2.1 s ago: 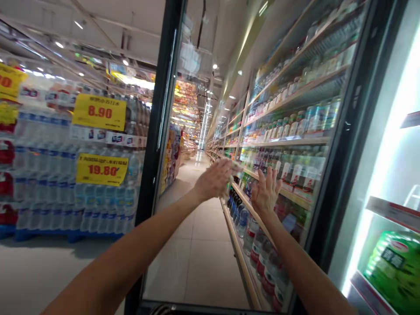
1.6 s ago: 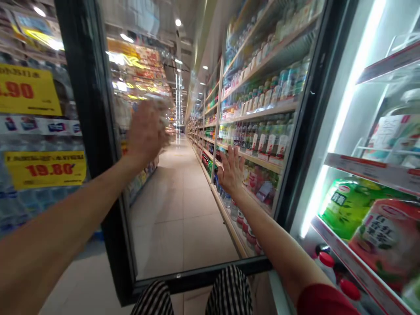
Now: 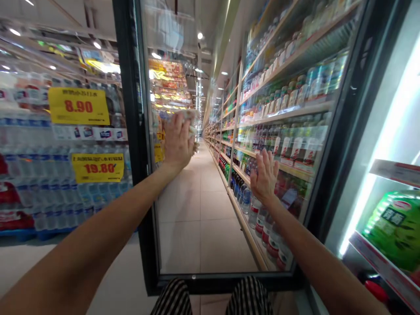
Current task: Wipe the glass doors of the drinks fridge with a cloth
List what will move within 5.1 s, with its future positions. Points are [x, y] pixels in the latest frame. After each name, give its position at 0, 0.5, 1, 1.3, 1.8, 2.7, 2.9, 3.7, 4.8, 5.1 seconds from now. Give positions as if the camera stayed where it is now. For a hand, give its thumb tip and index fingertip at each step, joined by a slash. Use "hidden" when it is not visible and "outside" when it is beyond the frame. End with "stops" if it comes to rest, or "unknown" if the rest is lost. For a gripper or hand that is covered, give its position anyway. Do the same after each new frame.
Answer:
crumpled white cloth: [186, 124] [237, 167] [229, 150] [238, 176] [221, 164] [256, 146] [303, 146] [292, 164] [249, 183] [228, 189]
left hand: [198, 148]/[200, 129] [227, 167]/[240, 157] [223, 157]/[232, 145] [230, 176]/[244, 169] [219, 181]/[213, 154] [220, 161]/[213, 139] [220, 162]/[214, 139] [215, 179]/[214, 161] [211, 192]/[211, 176] [210, 192]/[211, 176]
right hand: [252, 171]/[256, 155] [258, 174]/[263, 157] [257, 175]/[261, 159] [251, 176]/[253, 159] [226, 171]/[225, 157] [259, 158]/[257, 145] [277, 154]/[283, 139] [268, 172]/[276, 159] [245, 189]/[244, 176] [236, 195]/[232, 184]

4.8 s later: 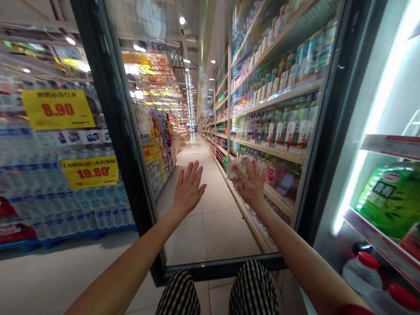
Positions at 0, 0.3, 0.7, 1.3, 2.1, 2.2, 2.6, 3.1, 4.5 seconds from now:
crumpled white cloth: [243, 171] [222, 178] [230, 182] [281, 172] [259, 166] [226, 187] [216, 190] [204, 144] [189, 166]
left hand: [205, 183]/[203, 167] [204, 184]/[202, 167] [204, 186]/[202, 170] [203, 194]/[202, 178] [202, 194]/[201, 179] [202, 195]/[202, 179] [189, 194]/[187, 178] [174, 194]/[168, 177] [164, 174]/[156, 155]
right hand: [239, 177]/[237, 164] [231, 184]/[225, 173] [237, 189]/[232, 177] [262, 183]/[268, 170] [245, 181]/[244, 169] [234, 189]/[226, 181] [222, 190]/[210, 184] [204, 164]/[197, 149] [198, 172]/[185, 163]

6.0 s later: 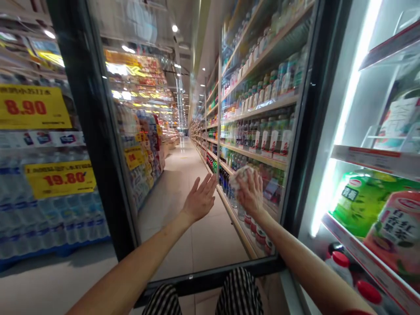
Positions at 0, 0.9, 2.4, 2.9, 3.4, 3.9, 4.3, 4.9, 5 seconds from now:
crumpled white cloth: [242, 179] [270, 202] [182, 177] [174, 218] [163, 182] [166, 137] [201, 134] [246, 150] [238, 121]
left hand: [213, 196]/[217, 181] [221, 206]/[231, 194] [192, 199]/[199, 193] [171, 213]/[178, 211] [163, 192]/[169, 188] [179, 161]/[185, 155] [207, 156]/[214, 151] [244, 157]/[251, 153] [247, 144]/[253, 137]
right hand: [242, 189]/[237, 179] [267, 201]/[269, 189] [240, 197]/[240, 183] [230, 198]/[227, 184] [229, 191]/[226, 177] [231, 184]/[228, 171] [242, 178]/[241, 163] [265, 172]/[267, 156] [271, 170]/[276, 154]

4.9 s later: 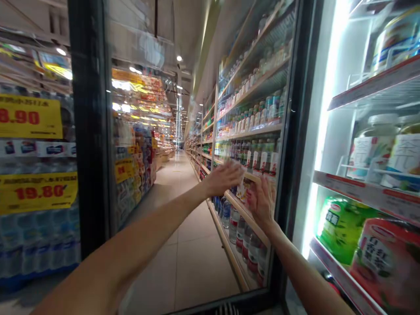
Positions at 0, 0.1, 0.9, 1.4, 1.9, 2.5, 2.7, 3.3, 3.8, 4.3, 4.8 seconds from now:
crumpled white cloth: [236, 171] [229, 145] [242, 154] [218, 178] [150, 148] [146, 198] [152, 212] [173, 218] [185, 234] [196, 182] [209, 199]
left hand: [234, 179]/[241, 175] [237, 166]/[243, 160] [246, 174]/[251, 170] [216, 180]/[224, 176] [168, 169]/[174, 160] [147, 208]/[155, 203] [150, 224]/[159, 220] [171, 231]/[179, 227] [184, 240]/[193, 236] [197, 203]/[206, 199] [208, 210]/[217, 206]
right hand: [254, 194]/[256, 179] [260, 192]/[263, 177] [271, 193]/[276, 178] [246, 193]/[248, 178] [222, 190]/[222, 174] [207, 195]/[204, 179] [204, 197]/[201, 182] [206, 214]/[202, 200] [219, 219]/[215, 205] [224, 219]/[222, 203] [232, 217]/[232, 202]

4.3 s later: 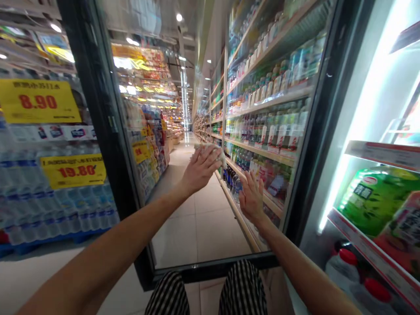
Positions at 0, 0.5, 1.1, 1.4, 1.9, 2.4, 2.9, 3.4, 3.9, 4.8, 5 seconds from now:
crumpled white cloth: [211, 157] [224, 174] [225, 170] [249, 174] [230, 191] [245, 195] [270, 184] [239, 190] [238, 186] [232, 162] [258, 140]
left hand: [214, 178]/[222, 174] [224, 184]/[233, 181] [205, 188]/[202, 168] [206, 187]/[202, 168] [205, 193]/[201, 175] [203, 203]/[200, 186] [199, 211]/[198, 195] [200, 210]/[198, 195] [197, 206]/[197, 190] [194, 185]/[189, 167] [192, 186]/[189, 168]
right hand: [240, 193]/[238, 178] [249, 190]/[249, 176] [226, 176]/[227, 163] [241, 184]/[243, 172] [237, 193]/[233, 182] [242, 200]/[238, 189] [251, 197]/[254, 185] [240, 196]/[238, 185] [243, 186]/[239, 175] [237, 163]/[232, 152] [246, 156]/[248, 142]

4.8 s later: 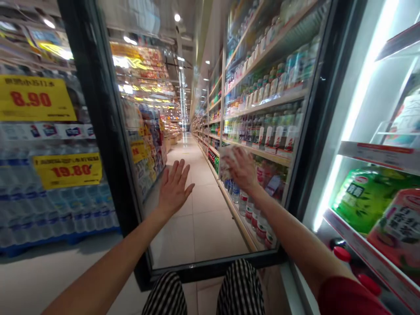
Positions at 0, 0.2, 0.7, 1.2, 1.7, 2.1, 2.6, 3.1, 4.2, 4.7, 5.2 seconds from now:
crumpled white cloth: [232, 160] [258, 139] [223, 164] [250, 140] [264, 110] [195, 129] [178, 93] [154, 197] [205, 216] [233, 184] [252, 175]
left hand: [194, 183]/[190, 165] [192, 183]/[190, 165] [184, 177]/[181, 160] [168, 162]/[161, 143] [153, 157]/[142, 136] [149, 148]/[141, 127] [127, 142]/[121, 120] [120, 187]/[115, 166] [181, 209]/[185, 193] [197, 203]/[200, 188] [207, 199]/[208, 184]
right hand: [237, 162]/[232, 150] [246, 155]/[248, 141] [233, 164]/[227, 154] [249, 146]/[247, 134] [254, 124]/[257, 109] [203, 130]/[193, 116] [172, 113]/[161, 96] [158, 205]/[143, 199] [211, 212]/[200, 208] [231, 195]/[226, 186] [244, 192]/[242, 181]

